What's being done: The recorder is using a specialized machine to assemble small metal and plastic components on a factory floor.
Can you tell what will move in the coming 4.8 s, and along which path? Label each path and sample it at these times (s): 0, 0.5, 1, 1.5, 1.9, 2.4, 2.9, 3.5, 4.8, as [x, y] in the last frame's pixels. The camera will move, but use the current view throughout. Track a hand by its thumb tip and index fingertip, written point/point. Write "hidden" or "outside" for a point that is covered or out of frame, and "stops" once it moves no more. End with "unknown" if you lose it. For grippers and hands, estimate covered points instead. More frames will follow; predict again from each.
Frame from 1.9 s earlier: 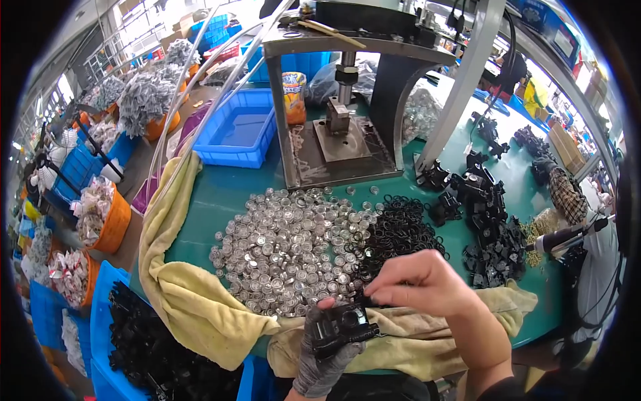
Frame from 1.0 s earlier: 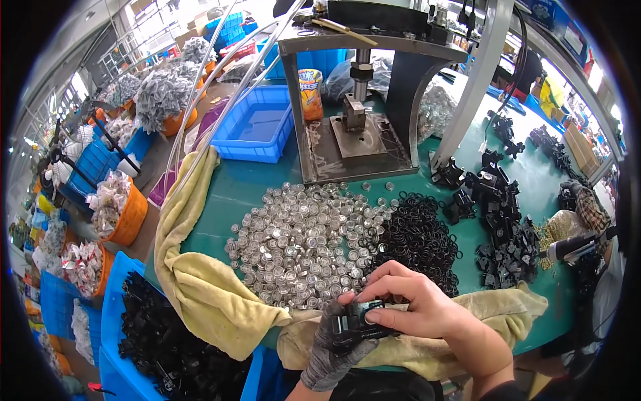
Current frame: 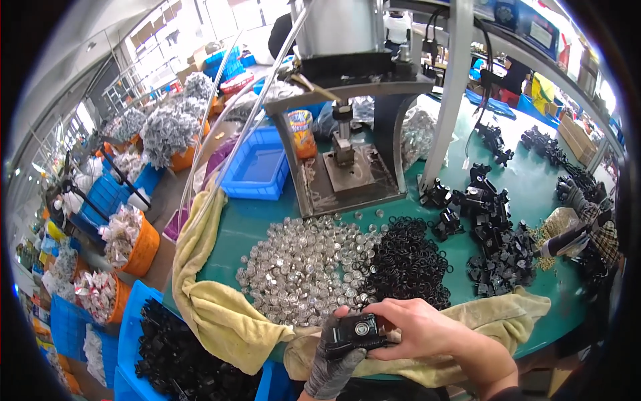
black plastic housing: [356, 334] [369, 307] [334, 184] [336, 165] [330, 162] [333, 159] [333, 163] [331, 161] [361, 219]
small round metal cap: [362, 328] [377, 301] hidden hidden hidden hidden hidden hidden hidden
left hand: [364, 351]/[342, 309] [371, 325]/[353, 302] [341, 185]/[330, 172] [338, 169]/[326, 162] [331, 167]/[319, 160] [337, 160]/[326, 156] [334, 163]/[324, 159] [333, 166]/[317, 158] [239, 389]/[231, 374]
right hand: [374, 356]/[368, 312] [414, 335]/[416, 285] [459, 331]/[461, 326] [446, 270]/[447, 268] [444, 277]/[448, 277] [443, 279]/[447, 279] [443, 279]/[448, 278] [444, 277]/[447, 278] [461, 267]/[462, 266]

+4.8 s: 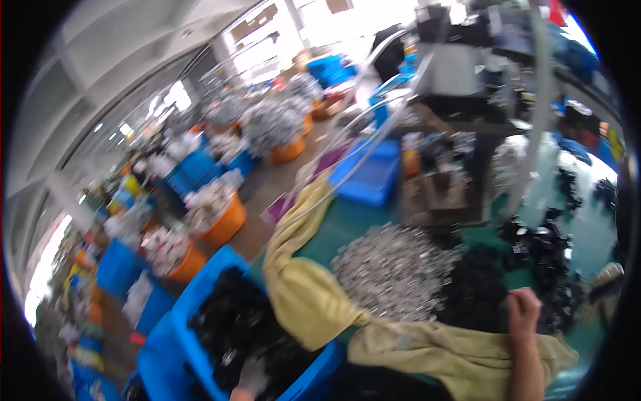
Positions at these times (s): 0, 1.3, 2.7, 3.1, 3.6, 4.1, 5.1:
black plastic housing: hidden [424, 343] [399, 349] [400, 345] [399, 341] [397, 345] [407, 340]
small round metal cap: hidden hidden hidden [410, 323] hidden hidden [405, 336]
left hand: [278, 368]/[277, 353] [405, 332]/[411, 318] [390, 350]/[392, 332] [388, 334]/[400, 330] [406, 369]/[394, 334] [399, 368]/[388, 338] [399, 357]/[389, 333]
right hand: [513, 297]/[514, 296] [437, 328]/[430, 322] [407, 316]/[409, 309] [416, 326]/[412, 323] [406, 341]/[407, 333] [402, 339]/[406, 332] [403, 329]/[405, 331]

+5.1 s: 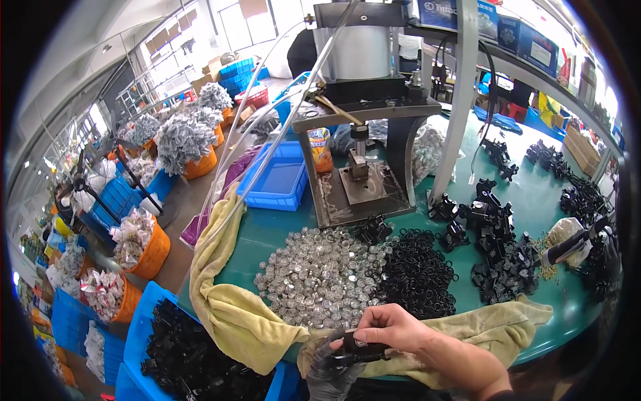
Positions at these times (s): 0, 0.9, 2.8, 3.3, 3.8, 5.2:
black plastic housing: [363, 348] [363, 346] [351, 175] [350, 177] [367, 216] [367, 216]
left hand: [361, 361]/[342, 340] [364, 361]/[347, 346] [351, 184]/[344, 174] [348, 187]/[338, 173] [214, 342]/[210, 331] outside/[187, 398]
right hand: [356, 335]/[358, 336] [362, 331]/[363, 332] [457, 266]/[462, 263] [458, 270]/[462, 267] [447, 285]/[450, 281] [447, 272]/[444, 272]

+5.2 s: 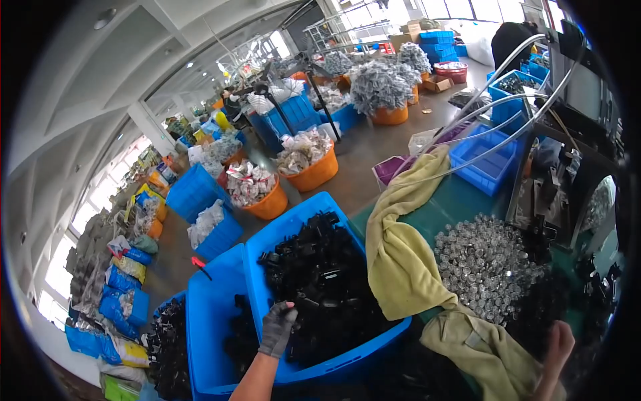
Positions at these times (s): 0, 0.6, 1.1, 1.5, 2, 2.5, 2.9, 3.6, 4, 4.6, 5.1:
black plastic housing: hidden [514, 345] [504, 343] [499, 336] [497, 339] [467, 359] [469, 344] [475, 338] [477, 340] [477, 342] [537, 225]
small round metal cap: hidden hidden hidden hidden hidden hidden hidden hidden [490, 332] [488, 336] [534, 221]
left hand: [294, 311]/[293, 306] [492, 351]/[500, 332] [483, 338]/[492, 326] [485, 350]/[491, 328] [479, 358]/[479, 329] [445, 350]/[463, 346] [465, 357]/[467, 322] [468, 358]/[473, 319] [473, 363]/[476, 325] [470, 364]/[476, 326] [530, 245]/[527, 211]
right hand: [557, 328]/[555, 325] [538, 329]/[532, 326] [515, 344]/[522, 339] [493, 363]/[505, 350] [477, 372]/[510, 341] [483, 368]/[489, 338] [495, 301]/[500, 297] [494, 300]/[496, 295] [495, 343]/[497, 330] [486, 353]/[498, 331] [571, 328]/[572, 326]

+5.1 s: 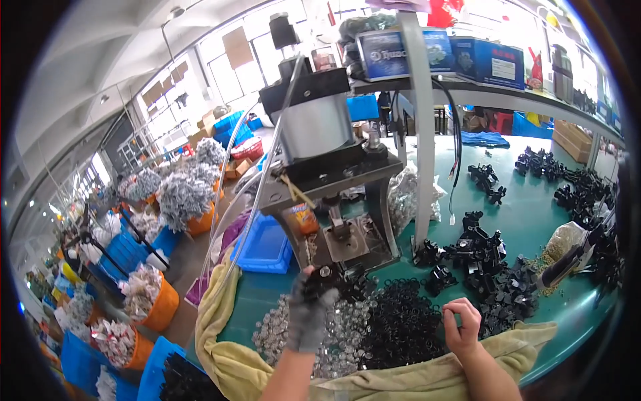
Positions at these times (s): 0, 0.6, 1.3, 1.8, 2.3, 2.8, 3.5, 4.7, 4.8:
black plastic housing: [324, 280] [334, 236] [336, 232] [336, 232] [336, 232] [343, 242] stops
small round metal cap: [325, 272] [336, 230] hidden hidden hidden hidden hidden hidden hidden
left hand: [335, 293]/[312, 269] [339, 249]/[328, 228] [336, 240]/[331, 226] [341, 243]/[330, 224] [339, 242]/[326, 224] [210, 389]/[200, 376] outside [351, 392]/[355, 367] [350, 390]/[355, 367]
right hand: [448, 310]/[448, 309] [440, 314]/[440, 313] [443, 312]/[443, 309] [444, 311]/[443, 311] [441, 318]/[443, 316] [415, 346]/[419, 337] [419, 331]/[421, 327] [424, 333]/[421, 329] [425, 333]/[423, 329]

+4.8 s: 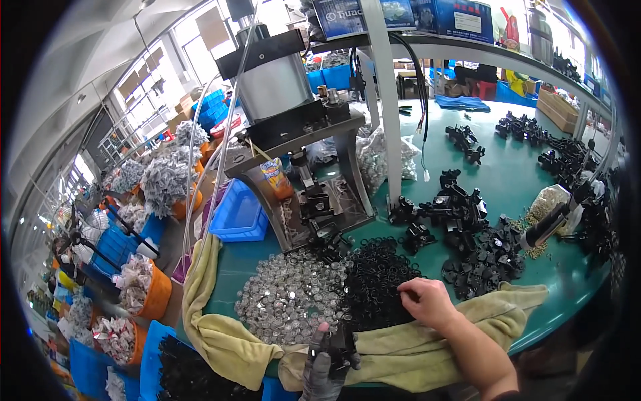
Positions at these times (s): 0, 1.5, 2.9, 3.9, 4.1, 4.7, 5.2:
black plastic housing: [339, 347] [331, 350] [325, 347] hidden hidden hidden hidden
black rubber O-ring: hidden [404, 317] [435, 271] [527, 309] [522, 312] hidden hidden
left hand: [330, 355]/[335, 330] [317, 367]/[321, 333] [302, 360]/[314, 331] [366, 328]/[384, 303] [344, 342]/[361, 320] [335, 352]/[349, 330] [330, 358]/[348, 332]
right hand: [404, 293]/[402, 288] [404, 314]/[395, 319] [436, 269]/[429, 272] [529, 308]/[524, 304] [524, 310]/[518, 306] [548, 309]/[545, 309] [537, 316]/[535, 314]

